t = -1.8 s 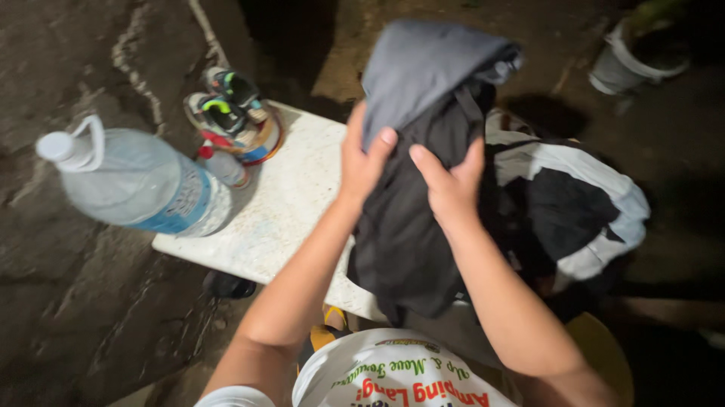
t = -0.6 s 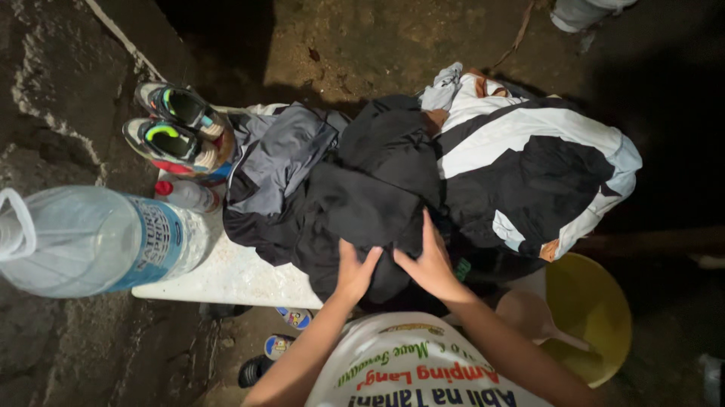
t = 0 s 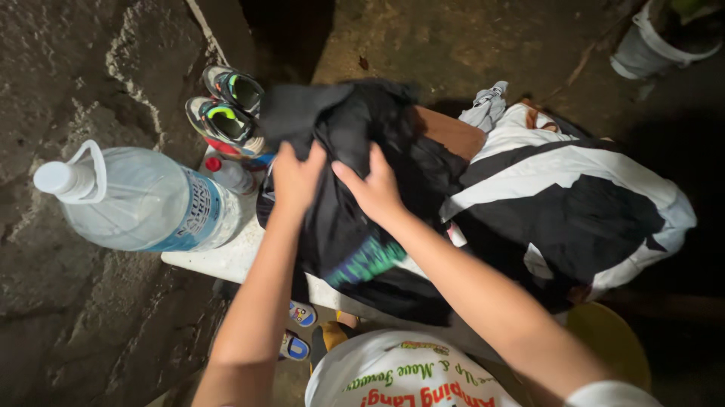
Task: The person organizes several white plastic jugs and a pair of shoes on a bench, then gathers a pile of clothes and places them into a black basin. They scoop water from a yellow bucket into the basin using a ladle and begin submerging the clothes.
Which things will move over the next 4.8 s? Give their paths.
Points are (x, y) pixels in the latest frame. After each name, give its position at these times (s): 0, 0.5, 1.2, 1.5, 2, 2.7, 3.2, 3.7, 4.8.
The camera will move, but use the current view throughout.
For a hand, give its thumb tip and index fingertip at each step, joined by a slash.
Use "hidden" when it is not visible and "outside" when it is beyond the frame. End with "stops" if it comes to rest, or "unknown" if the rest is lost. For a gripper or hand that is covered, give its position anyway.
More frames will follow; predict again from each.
black clothes bundle with green lettering: (349, 187) (336, 183) (322, 217) (300, 208) (316, 215) (317, 202) (328, 197) (342, 210) (314, 190)
brown garment bunched with pale grey cloth: (459, 127) (456, 127) (324, 140) (325, 146) (333, 150) (333, 150) (333, 150) (333, 150) (327, 206)
left hand: (320, 145)/(304, 153) (339, 176)/(311, 154) (320, 180)/(301, 153) (290, 241)/(266, 233) (347, 266)/(350, 267) (380, 207)/(374, 174) (391, 213)/(386, 192) (352, 163)/(332, 133) (288, 244)/(294, 246)
right hand: (340, 170)/(354, 147) (416, 145)/(421, 137) (314, 154)/(319, 134) (290, 167)/(289, 152) (381, 253)/(388, 231) (390, 153)/(398, 146) (557, 243)/(582, 226) (413, 200)/(423, 171) (306, 132)/(319, 126)

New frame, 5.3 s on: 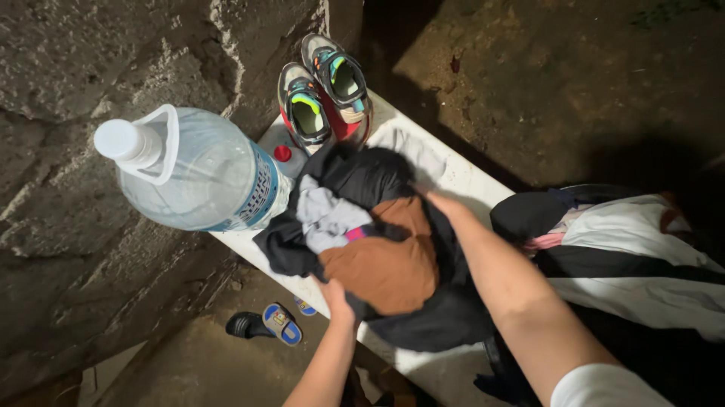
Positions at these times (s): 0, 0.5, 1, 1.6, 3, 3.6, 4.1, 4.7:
black clothes bundle with green lettering: (374, 220) (342, 236) (359, 231) (325, 241) (357, 253) (355, 243) (360, 240) (365, 257)
brown garment bunched with pale grey cloth: (379, 254) (361, 270) (358, 268) (385, 261) (402, 265) (404, 271) (401, 272) (402, 280)
left hand: (323, 267)/(315, 274) (327, 286)/(313, 284) (356, 287)/(330, 270) (349, 263)/(320, 264) (301, 239)/(274, 238) (315, 238)/(312, 226) (295, 239)/(288, 232) (288, 266)/(265, 256)
right hand: (401, 193)/(410, 191) (353, 172)/(351, 177) (300, 301)/(299, 252) (379, 256)/(386, 236) (412, 358)/(430, 344) (461, 331)/(468, 321) (447, 321)/(435, 312) (452, 362)/(464, 348)

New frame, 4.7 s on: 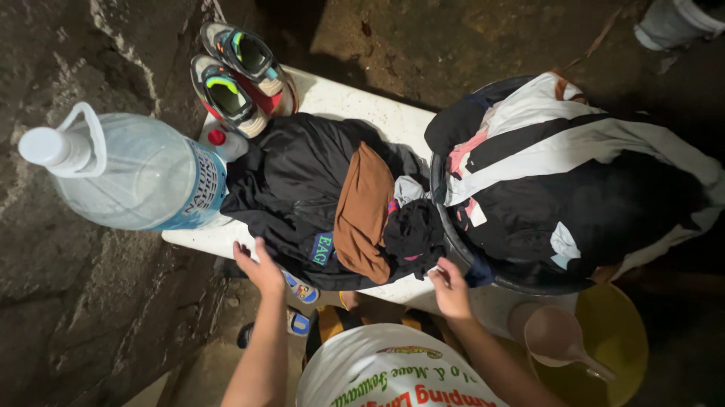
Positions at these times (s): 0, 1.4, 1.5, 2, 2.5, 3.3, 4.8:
black and white garment: (600, 175) (481, 211) (442, 190) (265, 191) (263, 184) (235, 221) (235, 221)
large black garment: hidden (590, 190) (590, 190) (590, 190) (576, 181) (573, 184) (278, 153)
tan garment: hidden hidden hidden hidden hidden (712, 198) (369, 179)
left hand: (259, 239)/(236, 239) (474, 213)/(477, 211) (430, 205)/(426, 198) (275, 193)/(251, 189) (273, 195)/(234, 199) (367, 208)/(350, 198) (292, 200)/(266, 187)
right hand: (432, 270)/(439, 257) (484, 262)/(494, 230) (449, 253)/(451, 226) (338, 237)/(331, 209) (610, 216)/(684, 198) (596, 237)/(627, 215) (351, 204)/(354, 192)

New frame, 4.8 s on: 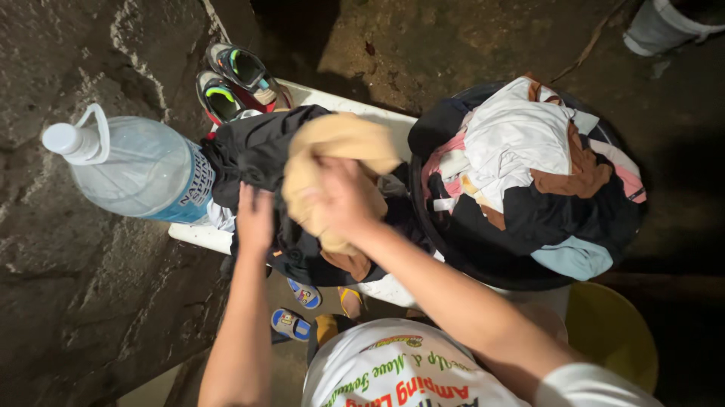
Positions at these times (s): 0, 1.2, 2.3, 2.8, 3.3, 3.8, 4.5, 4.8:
large black garment: (263, 153) (237, 159) stops
tan garment: (334, 170) (334, 225) stops
black plastic basin: (521, 187) (495, 183) (453, 150) (467, 158) stops
white and brown clothes bundle: (527, 145) (527, 145) (527, 145) (448, 115) (448, 114) (308, 128) (311, 163) (311, 159)
long black garment: (566, 215) (566, 215) (566, 215) (566, 215) (566, 215) (566, 215) (566, 215) (487, 156)
left hand: (269, 191)/(248, 180) (308, 179)/(278, 160) (304, 175)/(273, 156) (303, 176)/(271, 155) (290, 188)/(239, 171) (276, 181)/(254, 169) (270, 183)/(247, 172) (286, 178)/(243, 156)
right hand: (321, 194)/(325, 184) (384, 193)/(399, 170) (406, 238)/(414, 222) (438, 173)/(469, 123) (465, 148)/(472, 140) (339, 102)/(331, 97) (417, 220)/(411, 171) (441, 173)/(436, 148)

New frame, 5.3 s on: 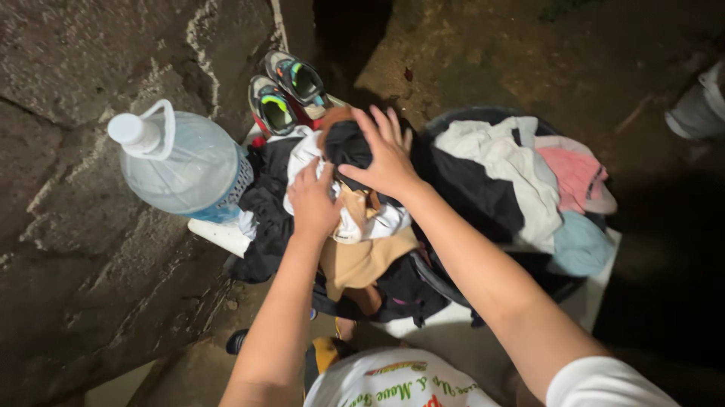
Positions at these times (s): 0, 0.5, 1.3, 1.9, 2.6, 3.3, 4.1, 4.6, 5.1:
white and brown clothes bundle: (346, 192) (343, 153) (349, 149) (344, 146) (351, 150) (416, 181) stops
long black garment: (425, 170) (409, 146) (402, 145) (361, 106) (358, 105) (372, 117) stops
off-white and pink clothes bundle: (521, 170) (521, 170) (521, 170) (521, 170) (521, 170) (494, 204) (327, 158) (324, 183) (337, 242)
beige and black clothes bundle: hidden hidden hidden hidden hidden (528, 199) (528, 199) (528, 199) (502, 200)
left hand: (344, 197)/(330, 163) (344, 172)/(328, 141) (336, 167)/(322, 144) (334, 166)/(319, 143) (332, 170)/(317, 148) (390, 213)/(361, 171) (300, 149)/(289, 127) (335, 219)/(287, 192) (458, 282)/(451, 236)
right hand: (349, 170)/(361, 115) (355, 131)/(370, 100) (406, 154)/(411, 136) (353, 137)/(355, 139) (368, 137)/(375, 115) (513, 228)/(523, 211) (355, 138)/(370, 87) (425, 202)/(439, 169) (492, 236)/(509, 211)

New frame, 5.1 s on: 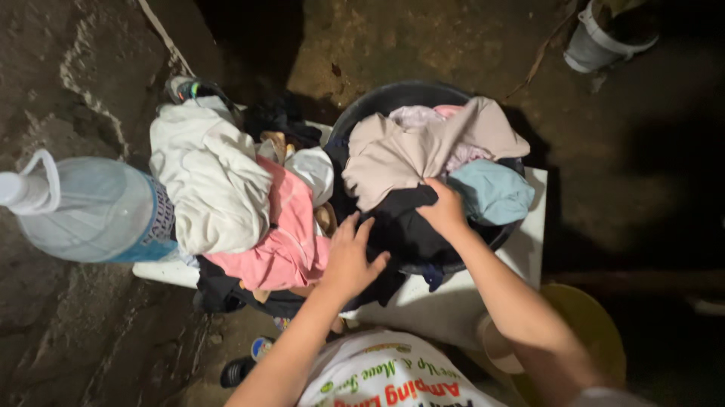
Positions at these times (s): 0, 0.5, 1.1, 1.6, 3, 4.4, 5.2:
beige and black clothes bundle: (413, 170) (308, 140) (160, 169) (174, 164) (205, 238) stops
light blue and pink clothes bundle: (491, 190) (491, 190) (491, 190) (491, 190) (419, 169) (171, 165) (175, 166)
cream and grey clothes bundle: hidden hidden (406, 124) (406, 124) (406, 124) (429, 182) (433, 179)
left hand: (386, 256)/(369, 215) (360, 198)/(269, 141) (142, 195)/(94, 171) (184, 176)/(153, 154) (373, 267)/(371, 244) (236, 189)/(210, 156) (361, 290)/(356, 263)
right hand: (420, 206)/(428, 178) (362, 161)/(376, 112) (157, 188)/(168, 145) (297, 166)/(311, 144) (435, 193)/(444, 167) (370, 208)/(374, 185) (399, 199)/(399, 181)

